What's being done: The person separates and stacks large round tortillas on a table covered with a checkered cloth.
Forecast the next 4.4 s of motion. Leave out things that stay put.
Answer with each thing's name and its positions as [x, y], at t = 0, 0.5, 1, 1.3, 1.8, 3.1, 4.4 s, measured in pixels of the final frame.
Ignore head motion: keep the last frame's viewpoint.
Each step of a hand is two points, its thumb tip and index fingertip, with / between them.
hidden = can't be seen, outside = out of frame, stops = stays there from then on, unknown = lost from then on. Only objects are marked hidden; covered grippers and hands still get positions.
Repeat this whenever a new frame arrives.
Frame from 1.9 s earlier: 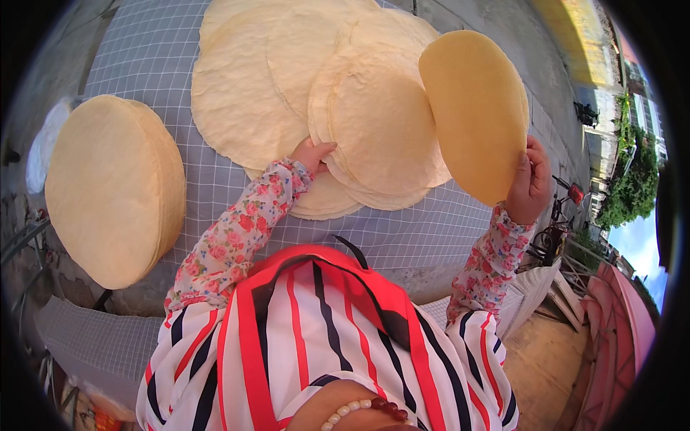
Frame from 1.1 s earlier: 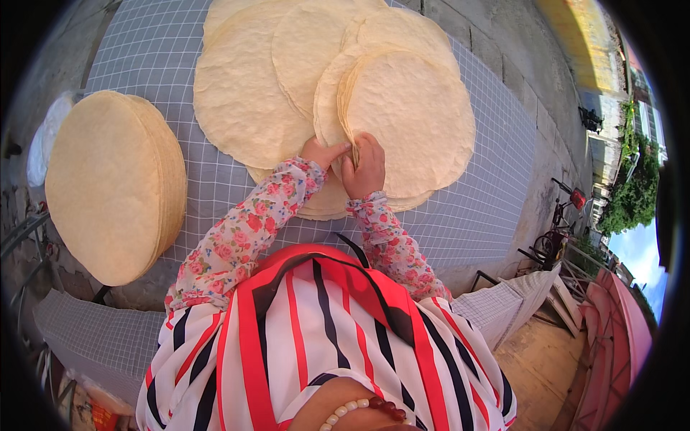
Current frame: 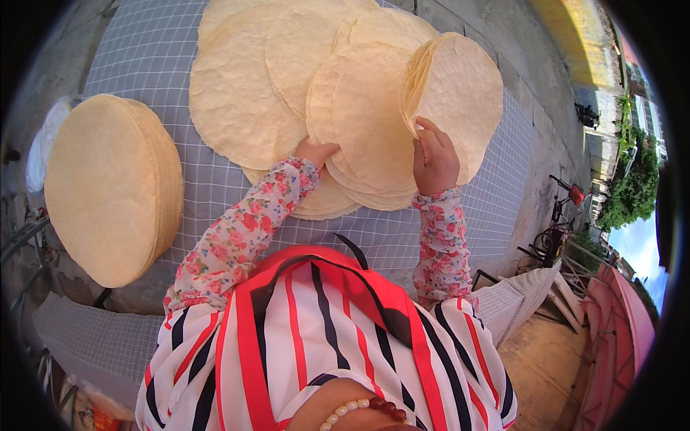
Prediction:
bunch of round tortillas: [455, 106] [402, 117] [473, 98] [396, 107] [392, 109] stops
left hand: [336, 147]/[334, 138] [339, 142]/[333, 132] [331, 146]/[332, 137] [330, 155]/[337, 139] [337, 143]/[339, 140] [328, 136]/[341, 138] [334, 139]/[324, 141]
right hand: [419, 141]/[420, 131] [349, 156]/[353, 145] [488, 129]/[487, 127] [356, 152]/[355, 139] [347, 153]/[353, 140] [362, 167]/[363, 151] [346, 158]/[352, 143]

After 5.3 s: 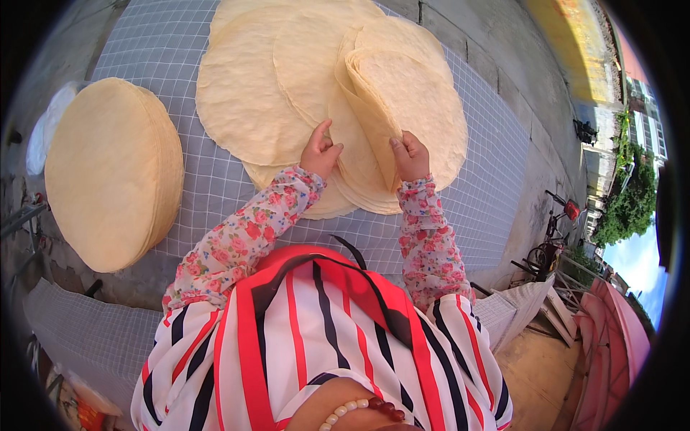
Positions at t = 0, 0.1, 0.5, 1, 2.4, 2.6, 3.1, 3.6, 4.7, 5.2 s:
bunch of round tortillas: [401, 116] [398, 115] [451, 108] [403, 121] [466, 119] [477, 110] [401, 124] [417, 126] [392, 95] [390, 93]
left hand: [340, 146]/[329, 122] [336, 141]/[327, 124] [327, 140]/[318, 128] [328, 136]/[324, 131] [333, 137]/[325, 129] [328, 137]/[327, 136] [344, 140]/[340, 143] [354, 146]/[354, 146] [334, 125]/[343, 117] [334, 121]/[339, 114]
right hand: [392, 141]/[389, 132] [388, 140]/[384, 133] [502, 121]/[497, 114] [366, 160]/[366, 149] [507, 135]/[504, 124] [497, 148]/[494, 132] [362, 163]/[362, 149] [441, 128]/[442, 122] [376, 161]/[383, 136] [340, 140]/[355, 110]

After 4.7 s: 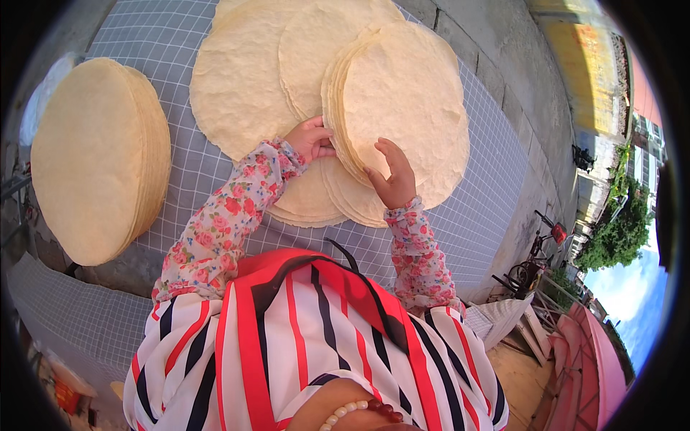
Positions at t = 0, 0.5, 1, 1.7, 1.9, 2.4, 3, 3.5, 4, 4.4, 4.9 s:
bunch of round tortillas: [395, 106] [392, 104] [394, 102] [394, 104] [394, 102] [392, 101] [393, 103] [482, 94] [393, 101] [393, 103] [398, 104]
left hand: [333, 128]/[342, 121] [333, 124]/[339, 117] [331, 124]/[336, 125] [334, 132]/[345, 123] [335, 135]/[342, 121] [329, 116]/[334, 118] stops
right hand: [370, 169]/[380, 145] [337, 143]/[356, 116] [349, 133]/[353, 123] [340, 141]/[347, 127] [353, 137]/[355, 125] [338, 134]/[344, 114] [353, 145]/[353, 127] [532, 130]/[529, 111] [366, 158]/[363, 141] [353, 163]/[352, 144] [342, 125]/[350, 121]

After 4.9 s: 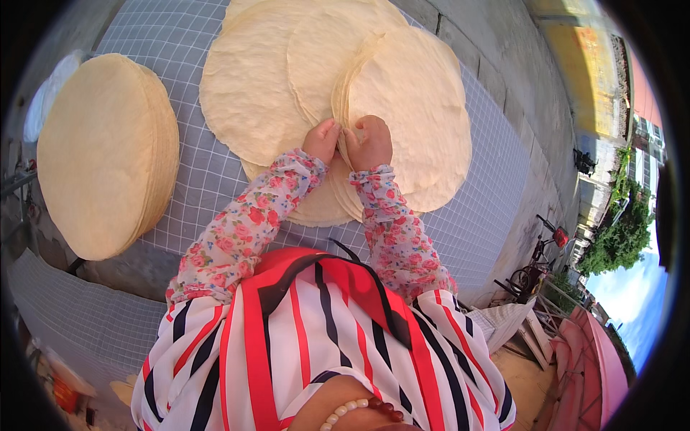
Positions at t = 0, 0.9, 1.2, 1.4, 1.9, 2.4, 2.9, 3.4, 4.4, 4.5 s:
bunch of round tortillas: [405, 110] [411, 107] [427, 113] [454, 97] [352, 119] [354, 118] [366, 121] [36, 189] [93, 154] [94, 153]
left hand: [338, 124]/[346, 129] [369, 143]/[367, 133] [356, 146]/[358, 148] [334, 117]/[353, 125] [268, 114]/[295, 112] [282, 115]/[286, 113] [271, 104]/[281, 96] unknown
right hand: [352, 130]/[360, 126] [356, 110]/[372, 89] [441, 93]/[435, 69] [566, 108]/[557, 76] [408, 150]/[409, 140] [407, 153]/[417, 139] [454, 114]/[461, 81] [134, 24]/outside [142, 86]/[143, 61] [143, 84]/[147, 58]

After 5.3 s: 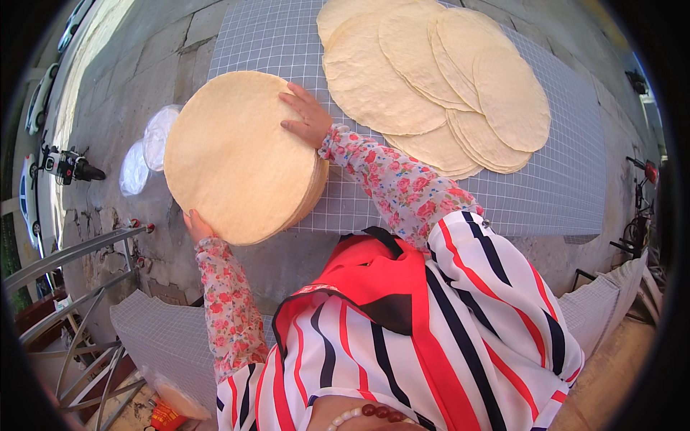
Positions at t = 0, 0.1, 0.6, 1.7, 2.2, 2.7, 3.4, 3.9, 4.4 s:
bunch of round tortillas: [239, 157] [243, 156] [259, 147] stops
bunch of round tortillas: [511, 99] [511, 99] [511, 99] [525, 95] [551, 76] [537, 94] [543, 73] [527, 88] [530, 91]
left hand: [192, 209]/[191, 198] [193, 207]/[194, 198] [164, 213]/[163, 211] [472, 130]/[467, 129] [480, 123]/[478, 126] [488, 123]/[486, 117] [482, 123]/[479, 119] [501, 118]/[502, 120] [475, 85]/[469, 87]
right hand: [285, 125]/[283, 97] [286, 125]/[283, 97] [388, 129]/[387, 112] [532, 112]/[528, 111] [543, 112]/[540, 106] [509, 136]/[507, 129] [564, 71]/[559, 66] [512, 130]/[509, 119] [525, 125]/[519, 120]

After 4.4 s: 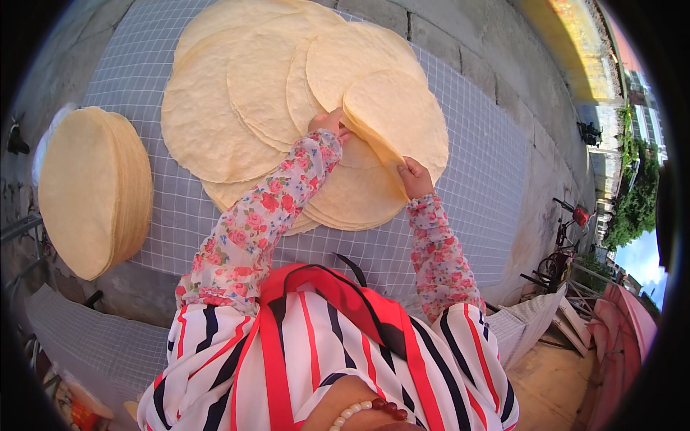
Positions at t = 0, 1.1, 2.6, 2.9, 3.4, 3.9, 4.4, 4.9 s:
bunch of round tortillas: [397, 127] [368, 70] [399, 35] [355, 90] [378, 69] [360, 83] [358, 82] [371, 56]
left hand: [337, 113]/[333, 114] [344, 116]/[344, 115] [303, 130]/[295, 128] [313, 131]/[312, 137] [309, 126]/[308, 127] [318, 125]/[319, 131] [328, 123]/[327, 124] [319, 120]/[319, 120]
right hand: [398, 166]/[393, 159] [356, 116]/[354, 105] [433, 69]/[432, 62] [350, 138]/[348, 129] [418, 80]/[416, 74] [356, 132]/[354, 122] [365, 114]/[365, 109] [374, 107]/[369, 99]

